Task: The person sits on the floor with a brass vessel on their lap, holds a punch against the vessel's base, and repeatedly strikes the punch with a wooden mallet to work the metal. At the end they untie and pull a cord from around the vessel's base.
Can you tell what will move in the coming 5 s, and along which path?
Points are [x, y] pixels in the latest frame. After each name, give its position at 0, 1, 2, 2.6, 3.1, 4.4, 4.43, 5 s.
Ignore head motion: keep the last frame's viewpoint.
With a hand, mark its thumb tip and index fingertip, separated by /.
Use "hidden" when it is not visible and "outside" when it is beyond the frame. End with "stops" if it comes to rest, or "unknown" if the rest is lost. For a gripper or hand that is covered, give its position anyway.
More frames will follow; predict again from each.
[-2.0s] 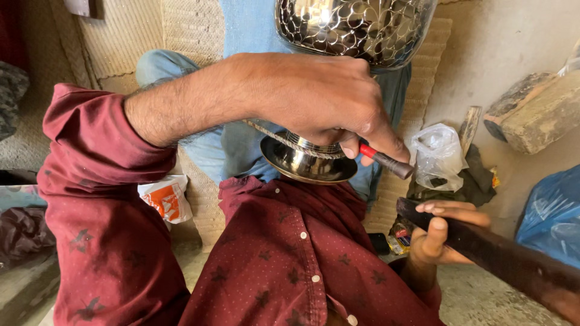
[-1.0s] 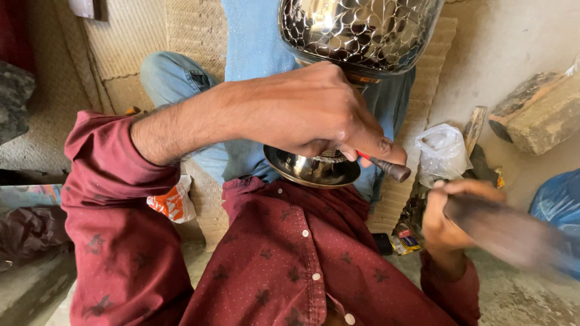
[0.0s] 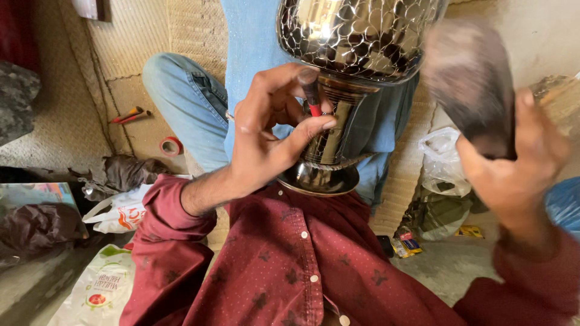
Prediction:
metal punch with red band: [312, 96] [327, 74] [410, 102] [426, 140] [441, 164] [462, 158] [463, 156] [436, 128]
dark wooden mallet: [473, 89] [439, 28] outside [470, 141] [463, 175] [474, 165] [486, 165] [467, 130]
left hand: [328, 121]/[304, 73] [334, 100]/[319, 59] [383, 123]/[426, 77] [363, 141]/[458, 122] [392, 162]/[478, 162] [401, 152]/[489, 144] [399, 151]/[490, 142] [374, 144]/[466, 108]
right hand: [475, 126]/[521, 95] [535, 83]/[507, 27] [533, 133]/[542, 141] [481, 166]/[525, 148] [452, 183]/[504, 184] [455, 175]/[516, 167] [459, 174]/[526, 164] [478, 157]/[521, 138]

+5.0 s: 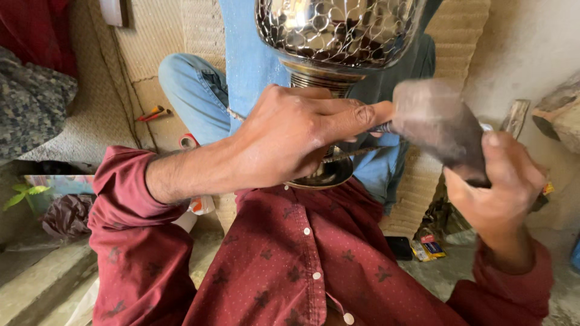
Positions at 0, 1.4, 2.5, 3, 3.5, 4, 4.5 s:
metal punch with red band: [379, 128] [372, 99] [430, 121] [429, 130] [424, 159] [426, 141] [320, 113]
dark wooden mallet: [442, 129] [498, 67] [472, 126] [453, 144] [511, 207] [460, 155] [480, 88]
left hand: [327, 142]/[399, 109] [370, 117]/[373, 81] [393, 131]/[458, 108] [381, 133]/[445, 122] [392, 155]/[453, 156] [382, 133]/[438, 127] [318, 133]/[321, 93]
right hand: [456, 157]/[492, 139] [531, 126]/[547, 59] [480, 161]/[524, 145] [433, 176]/[474, 149] [443, 184]/[533, 194] [417, 174]/[466, 158] [467, 141]/[539, 105]

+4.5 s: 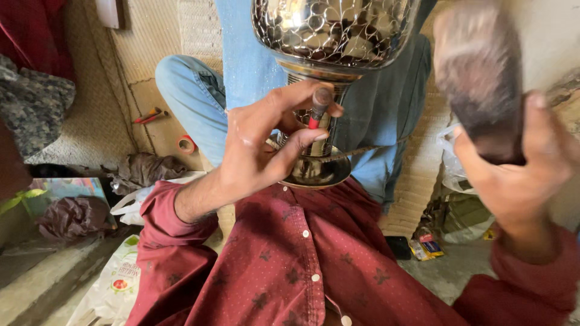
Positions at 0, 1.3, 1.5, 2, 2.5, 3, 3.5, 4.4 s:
metal punch with red band: [318, 110] [289, 113] [297, 116] [313, 117] [340, 130] [380, 124] [404, 148] [385, 193]
dark wooden mallet: [480, 83] [413, 59] [423, 50] [421, 78] [440, 107] [476, 102] [531, 131] [444, 213]
left hand: [317, 130]/[319, 89] [310, 130]/[276, 103] [316, 130]/[286, 105] [327, 131]/[299, 109] [348, 134]/[332, 112] [364, 136]/[390, 100] [375, 160]/[430, 133] [356, 183]/[421, 200]
right hand: [469, 138]/[541, 98] [518, 113]/[495, 58] [526, 115]/[496, 70] [507, 122]/[455, 94] [530, 142]/[505, 101] [507, 154]/[521, 128] [458, 178]/[505, 149] [408, 194]/[429, 194]

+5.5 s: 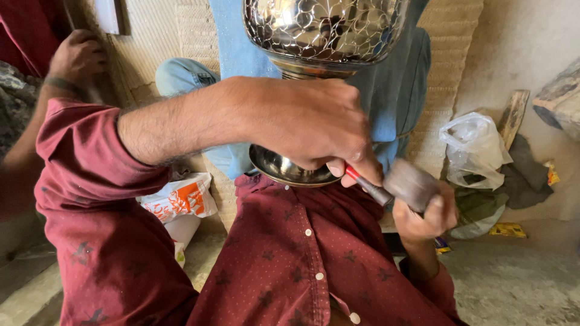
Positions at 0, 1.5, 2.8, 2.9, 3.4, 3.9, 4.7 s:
metal punch with red band: [366, 184] [209, 129] [297, 127] [303, 130] [301, 153] [292, 140] [281, 74]
dark wooden mallet: [412, 187] [422, 158] [459, 161] [480, 170] [475, 267] [500, 199] [419, 59]
engraved brass vessel: [320, 50] [316, 53] [293, 37] stops
left hand: [343, 170]/[370, 186] [242, 131]/[206, 114] [267, 136]/[317, 106] [260, 127]/[327, 105] [270, 145]/[340, 152] [252, 138]/[311, 127] [230, 113]/[270, 33]
right hand: [407, 186]/[423, 188] [340, 189]/[369, 169] [355, 185]/[422, 153] [375, 185]/[443, 157] [416, 262]/[450, 218] [408, 173]/[434, 174] [430, 131]/[482, 37]

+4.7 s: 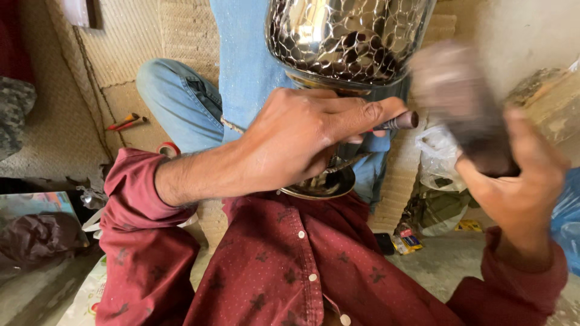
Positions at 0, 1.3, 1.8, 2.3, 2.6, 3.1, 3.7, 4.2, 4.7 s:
metal punch with red band: [394, 122] [338, 107] [327, 115] [308, 102] [295, 106] [324, 108] [340, 104] [353, 105] [387, 140]
dark wooden mallet: [464, 107] [567, 59] [421, 83] [432, 43] [498, 42] [426, 84] [538, 93] [483, 92] [482, 167]
left hand: [331, 142]/[401, 99] [328, 126]/[342, 87] [334, 122]/[324, 86] [326, 118]/[297, 87] [317, 120]/[285, 93] [324, 123]/[326, 79] [325, 124]/[345, 82] [329, 115]/[365, 91] [354, 134]/[401, 125]
right hand: [463, 155]/[520, 105] [508, 107]/[521, 114] [504, 121]/[496, 45] [517, 93]/[508, 26] [496, 104]/[484, 38] [499, 130]/[495, 60] [484, 138]/[498, 125] [427, 145]/[483, 103] [419, 169]/[486, 165]

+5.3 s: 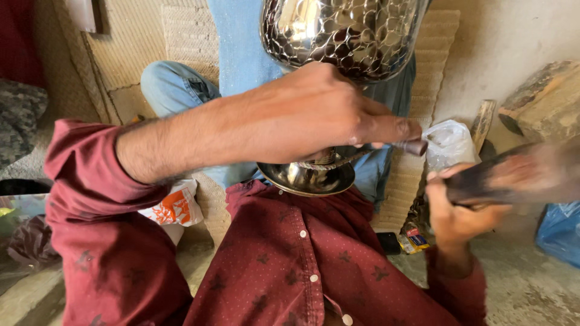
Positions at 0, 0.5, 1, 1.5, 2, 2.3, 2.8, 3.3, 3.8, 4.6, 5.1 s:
metal punch with red band: [406, 146] [390, 100] [341, 85] [322, 99] [311, 91] [318, 85] [323, 97] [377, 98] [397, 121] [380, 173] [409, 153]
dark wooden mallet: [512, 177] [521, 81] [563, 59] [423, 55] [420, 36] [435, 29] [433, 53] [497, 84] [534, 204] [488, 247] [543, 231]
left hand: [362, 140]/[423, 130] [333, 120]/[394, 84] [333, 107]/[337, 60] [328, 110]/[314, 78] [328, 108]/[299, 75] [337, 99]/[308, 70] [337, 101]/[321, 72] [355, 115]/[391, 80] [335, 123]/[419, 109] [350, 150]/[401, 174] [382, 153]/[419, 149]
right hand: [441, 171]/[485, 163] [483, 131]/[517, 105] [506, 106]/[520, 92] [489, 81]/[498, 53] [501, 74]/[497, 38] [517, 80]/[507, 41] [520, 80]/[499, 37] [491, 136]/[540, 94] [491, 179]/outside [445, 181]/[465, 183] [469, 181]/[512, 191]

